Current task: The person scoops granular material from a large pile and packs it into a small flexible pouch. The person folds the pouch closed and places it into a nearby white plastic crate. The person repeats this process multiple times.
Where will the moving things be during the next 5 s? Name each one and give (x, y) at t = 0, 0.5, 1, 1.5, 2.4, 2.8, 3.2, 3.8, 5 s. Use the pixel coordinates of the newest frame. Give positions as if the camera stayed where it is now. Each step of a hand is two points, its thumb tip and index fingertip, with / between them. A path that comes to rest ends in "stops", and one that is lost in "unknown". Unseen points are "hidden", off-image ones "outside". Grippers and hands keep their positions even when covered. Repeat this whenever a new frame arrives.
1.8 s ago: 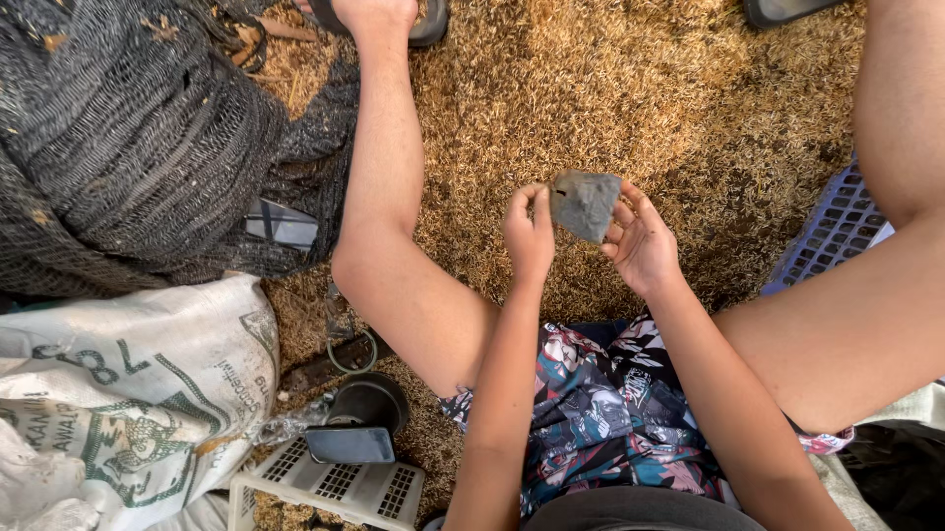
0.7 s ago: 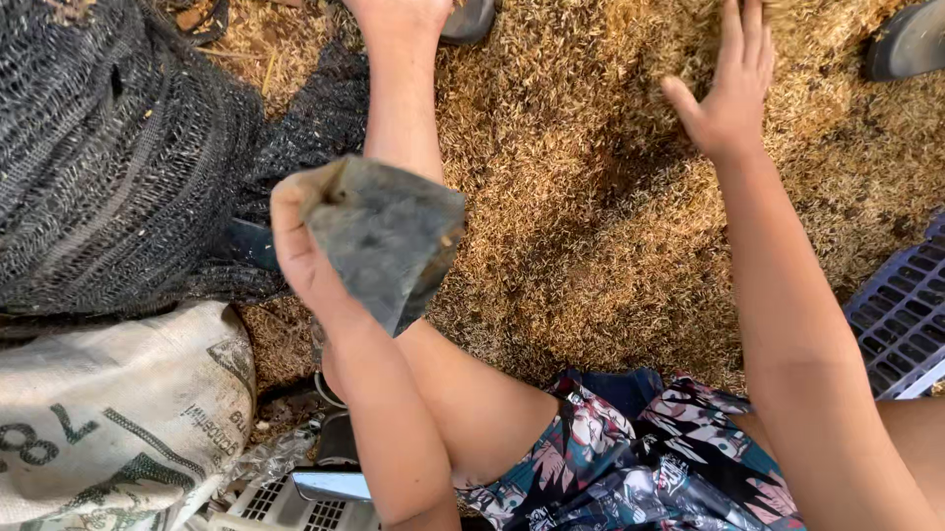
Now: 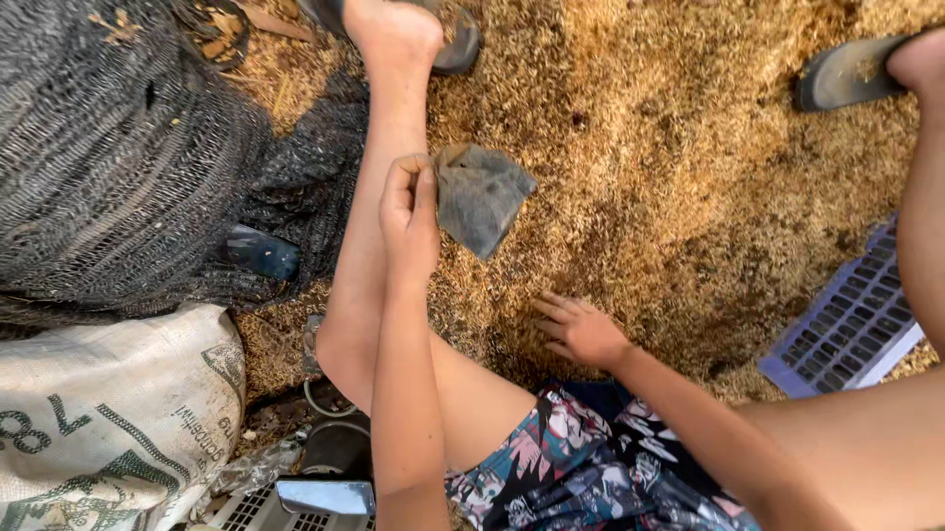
small dark plastic pouch: (481, 198) (478, 198) (468, 198) (457, 204) (389, 207) (424, 206) (415, 240) (420, 274) (451, 180)
left hand: (426, 170)/(434, 165) (422, 164)/(428, 157) (414, 168)/(420, 159) (392, 177)/(400, 169) (356, 174)/(354, 160) (376, 188)/(373, 169) (393, 199)/(385, 174) (394, 255)/(384, 229) (405, 169)/(414, 156)
right hand: (540, 341)/(527, 308) (552, 143)/(603, 99) (551, 263)/(552, 233) (630, 41)/outside (605, 59)/(628, 29) (567, 264)/(559, 244) (644, 146)/(679, 127) (701, 184)/(742, 163) (550, 330)/(515, 319)

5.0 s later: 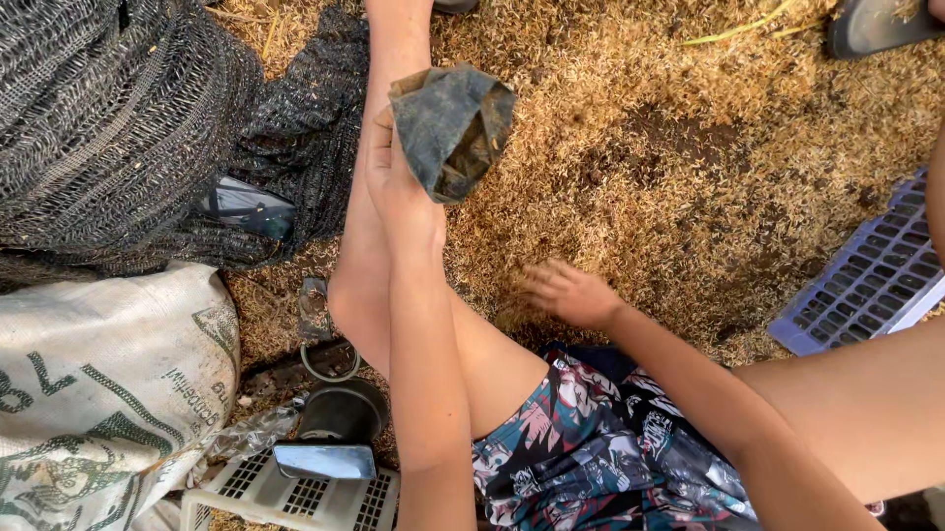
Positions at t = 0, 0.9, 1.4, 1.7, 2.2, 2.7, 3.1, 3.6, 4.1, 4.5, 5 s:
small dark plastic pouch: (452, 130) (464, 147) (418, 125) (432, 147) (436, 126) (444, 137) (448, 137) (455, 136) (470, 130) (471, 128) (465, 139)
left hand: (402, 118)/(411, 104) (402, 130)/(409, 112) (381, 119)/(379, 102) (381, 135)/(387, 121) (376, 107)/(381, 88) (391, 131)/(404, 118) (392, 131)/(404, 118) (396, 114)/(411, 112) (409, 123)/(424, 114) (409, 115)/(424, 107) (404, 120)/(416, 114)
right hand: (554, 297)/(518, 286) (559, 218)/(574, 159) (569, 300)/(529, 289) (557, 278)/(535, 263) (514, 169)/(538, 118) (521, 307)/(508, 281) (523, 241)/(488, 223) (551, 157)/(587, 102) (537, 326)/(507, 303) (538, 217)/(532, 168) (456, 178)/(456, 141)

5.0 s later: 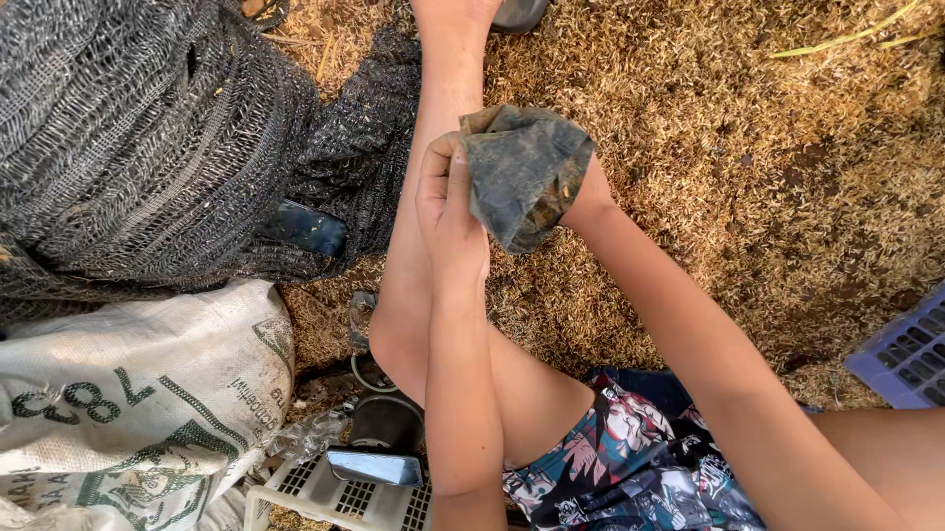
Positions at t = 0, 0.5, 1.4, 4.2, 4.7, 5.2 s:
small dark plastic pouch: (524, 174) (513, 185) (518, 160) (532, 197) (526, 180) (539, 197)
left hand: (460, 153)/(473, 146) (459, 160)/(471, 146) (461, 149)/(476, 135) (472, 161)/(487, 160) (470, 158)/(481, 147) (485, 173)/(495, 165)
right hand: (506, 198)/(507, 157) (713, 121)/(721, 98) (709, 234)/(753, 210) (692, 102)/(705, 103) (583, 246)/(583, 217) (615, 213)/(625, 177)

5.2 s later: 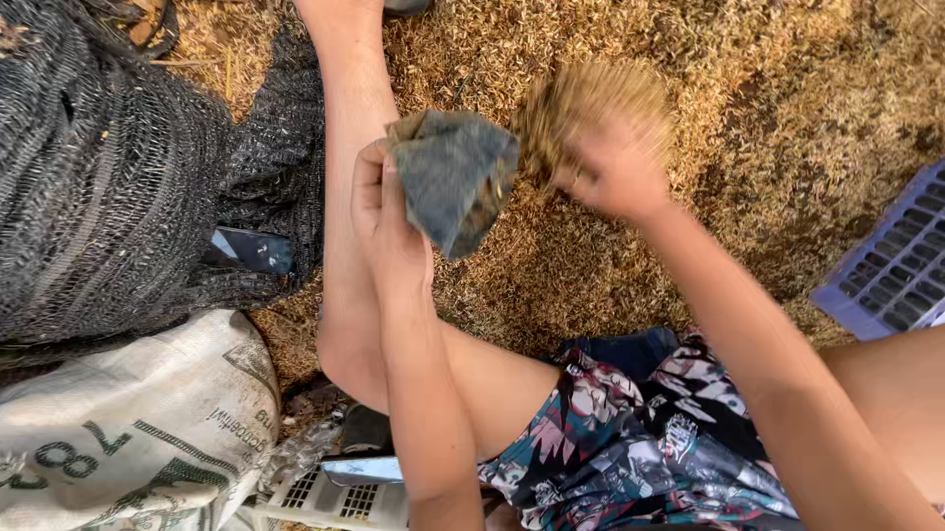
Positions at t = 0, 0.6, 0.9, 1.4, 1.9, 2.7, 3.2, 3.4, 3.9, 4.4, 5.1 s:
small dark plastic pouch: (455, 177) (422, 195) (430, 184) (443, 179) (453, 174) (483, 162) (616, 221) (617, 212) (586, 235) (573, 245) (575, 241)
left hand: (391, 163)/(401, 153) (355, 172)/(369, 163) (366, 175)/(377, 157) (374, 166)/(386, 152) (382, 161)/(396, 155) (430, 145)/(447, 137) (572, 198)/(577, 185) (569, 191)/(576, 183) (550, 232)/(566, 214) (584, 259)/(552, 250) (556, 250)/(569, 224)
right hand: (567, 172)/(570, 132) (567, 202)/(585, 178) (529, 265)/(521, 233) (586, 106)/(603, 100) (542, 183)/(567, 183) (545, 259)/(544, 222) (664, 213)/(661, 188) (653, 238)/(665, 199) (602, 280)/(588, 227) (599, 237)/(597, 212) (619, 227)/(603, 179)

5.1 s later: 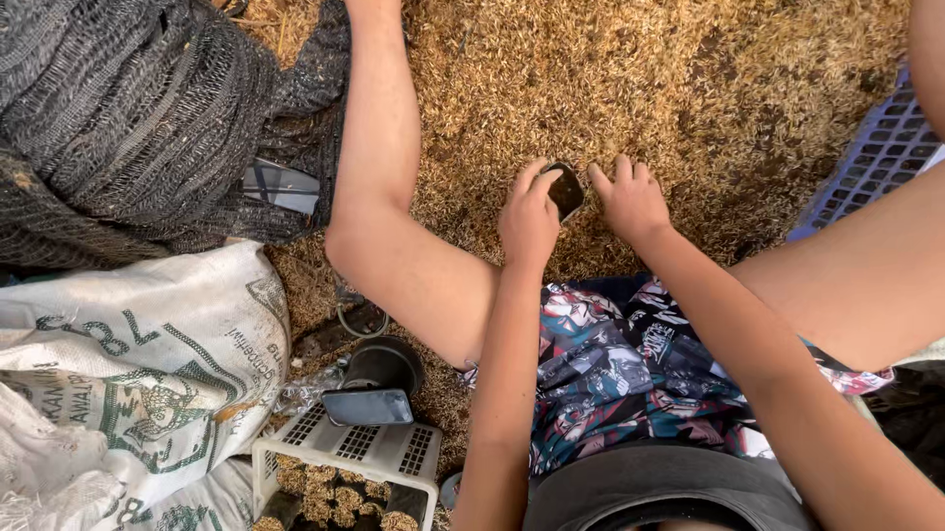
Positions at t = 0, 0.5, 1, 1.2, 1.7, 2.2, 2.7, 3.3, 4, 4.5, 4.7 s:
small dark plastic pouch: (561, 190) (573, 201) (573, 196) (570, 191) (510, 164) (543, 165) (573, 162) (591, 175) (571, 178) (555, 174) (553, 179)
left hand: (545, 200)/(555, 174) (561, 210)/(566, 173) (573, 208)/(567, 175) (565, 209)/(562, 171) (511, 186)/(489, 154) (540, 182)/(526, 144) (565, 189)/(553, 146) (574, 183)/(572, 155) (565, 187)/(563, 152) (559, 163)/(544, 179) (552, 167)/(543, 180)
right hand: (606, 203)/(590, 158) (579, 193)/(578, 166) (583, 210)/(573, 201) (581, 206)/(566, 198) (534, 242)/(526, 213) (611, 159)/(632, 100) (612, 224)/(601, 182) (593, 175)/(610, 145) (582, 186)/(568, 170) (579, 242)/(567, 181) (577, 238)/(562, 182)

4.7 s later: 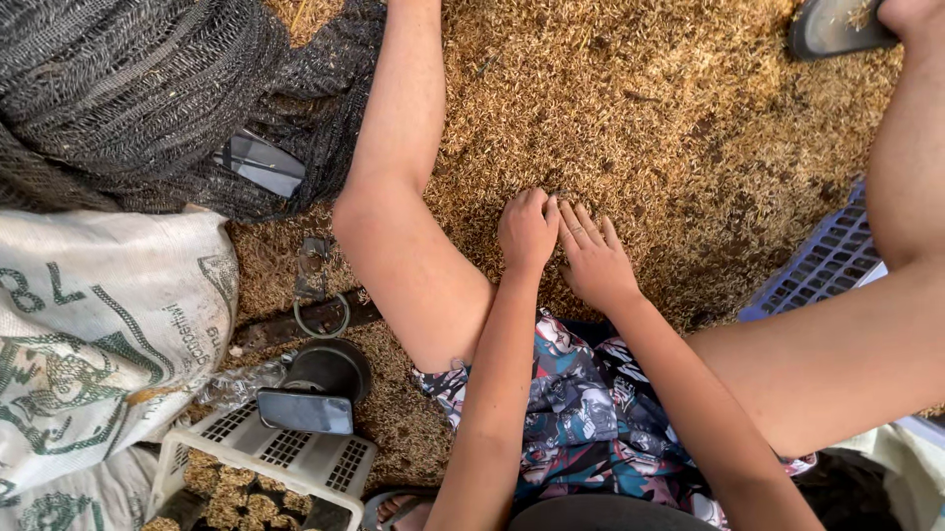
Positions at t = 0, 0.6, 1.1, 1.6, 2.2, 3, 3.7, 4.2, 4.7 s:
small dark plastic pouch: (554, 208) (551, 207) (550, 205) (557, 206) (581, 209) (593, 207) (568, 207) (591, 210) (579, 211)
left hand: (555, 196)/(544, 207) (556, 196)/(538, 205) (549, 201)/(540, 207) (555, 204)/(545, 215) (565, 199)/(565, 188) (586, 190)/(589, 183) (556, 200)/(547, 219) (584, 178)/(578, 199) (566, 202)/(556, 201)
right hand: (566, 269)/(562, 212) (563, 255)/(555, 212) (567, 248)/(555, 211) (572, 243)/(554, 209) (587, 223)/(609, 200) (566, 254)/(581, 206) (576, 251)/(562, 217) (632, 230)/(644, 214) (606, 238)/(619, 196)

